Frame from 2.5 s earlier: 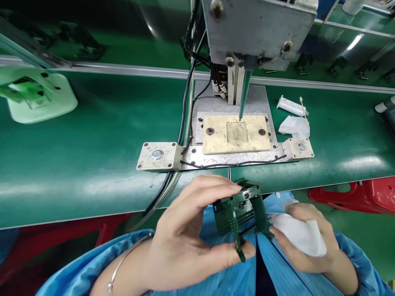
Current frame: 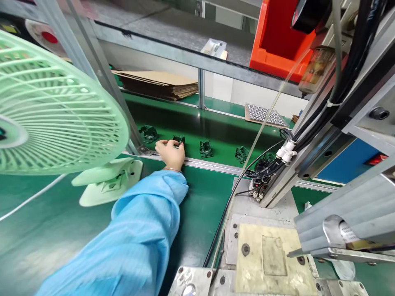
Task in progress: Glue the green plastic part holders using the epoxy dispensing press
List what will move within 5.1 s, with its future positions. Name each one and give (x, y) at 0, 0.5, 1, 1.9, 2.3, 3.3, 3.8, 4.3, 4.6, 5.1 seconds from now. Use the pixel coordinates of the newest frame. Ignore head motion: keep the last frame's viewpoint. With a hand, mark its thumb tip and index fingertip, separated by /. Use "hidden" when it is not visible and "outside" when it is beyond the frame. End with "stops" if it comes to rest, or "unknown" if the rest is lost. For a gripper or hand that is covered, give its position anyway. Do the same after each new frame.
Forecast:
green plastic part holder: (178, 142) (190, 191) (255, 289) (281, 251) stops
left hand: (184, 142)/(180, 143) (196, 196)/(189, 196) outside/(247, 247) unknown

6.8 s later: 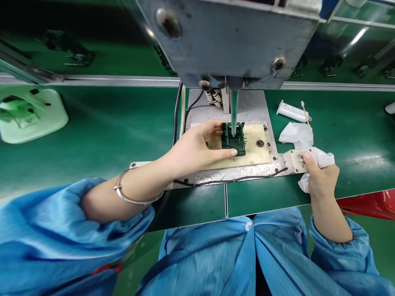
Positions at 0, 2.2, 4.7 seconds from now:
green plastic part holder: (233, 139) (232, 257) (124, 38)
green plastic part holder: (68, 48) hidden (130, 102)
white wiping cloth: (317, 164) (289, 290) (323, 169)
left hand: (239, 153)/(230, 130) (216, 288)/(236, 212) (127, 95)/(124, 100)
right hand: (303, 153)/(304, 153) (258, 282)/outside (310, 161)/(312, 168)

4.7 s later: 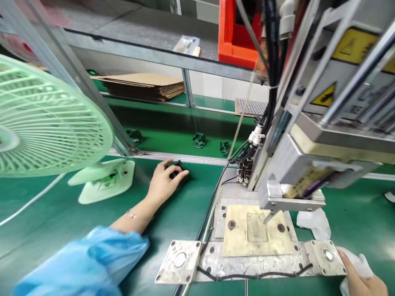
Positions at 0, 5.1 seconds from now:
green plastic part holder: (177, 170) (271, 218)
white wiping cloth: (357, 268) (332, 247)
right hand: (337, 252)/(343, 264) (314, 230)/(311, 228)

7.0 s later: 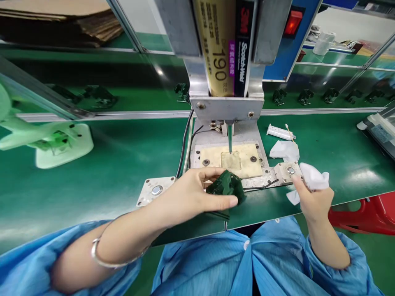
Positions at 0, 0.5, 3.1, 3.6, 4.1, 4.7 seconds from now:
green plastic part holder: (226, 191) (235, 236) (157, 95) stops
green plastic part holder: (99, 96) (99, 96) (96, 91) (119, 126) (128, 154) (228, 164)
white wiping cloth: (310, 180) (268, 258) hidden hidden (309, 185) (306, 184)
left hand: (241, 199)/(237, 184) (247, 257)/(257, 216) (113, 93)/(105, 92) (140, 131)/(139, 135) (139, 153)/(122, 142) (233, 163)/(224, 146)
right hand: (289, 176)/(295, 174) (261, 248)/(273, 270) unknown

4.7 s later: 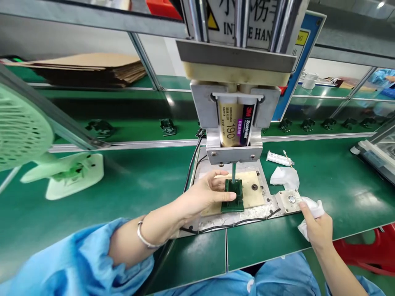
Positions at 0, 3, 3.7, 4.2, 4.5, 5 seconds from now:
green plastic part holder: (233, 196) (234, 187) stops
white wiping cloth: (311, 214) (304, 202) (305, 202) stops
left hand: (237, 194)/(228, 175) (169, 207)/(169, 204) (173, 209)/(168, 205) (174, 209)/(168, 205) (173, 208)/(168, 205) (205, 206)/(196, 181)
right hand: (300, 203)/(298, 202) (290, 191)/(290, 188) (291, 193)/(293, 190) (291, 193)/(294, 191) stops

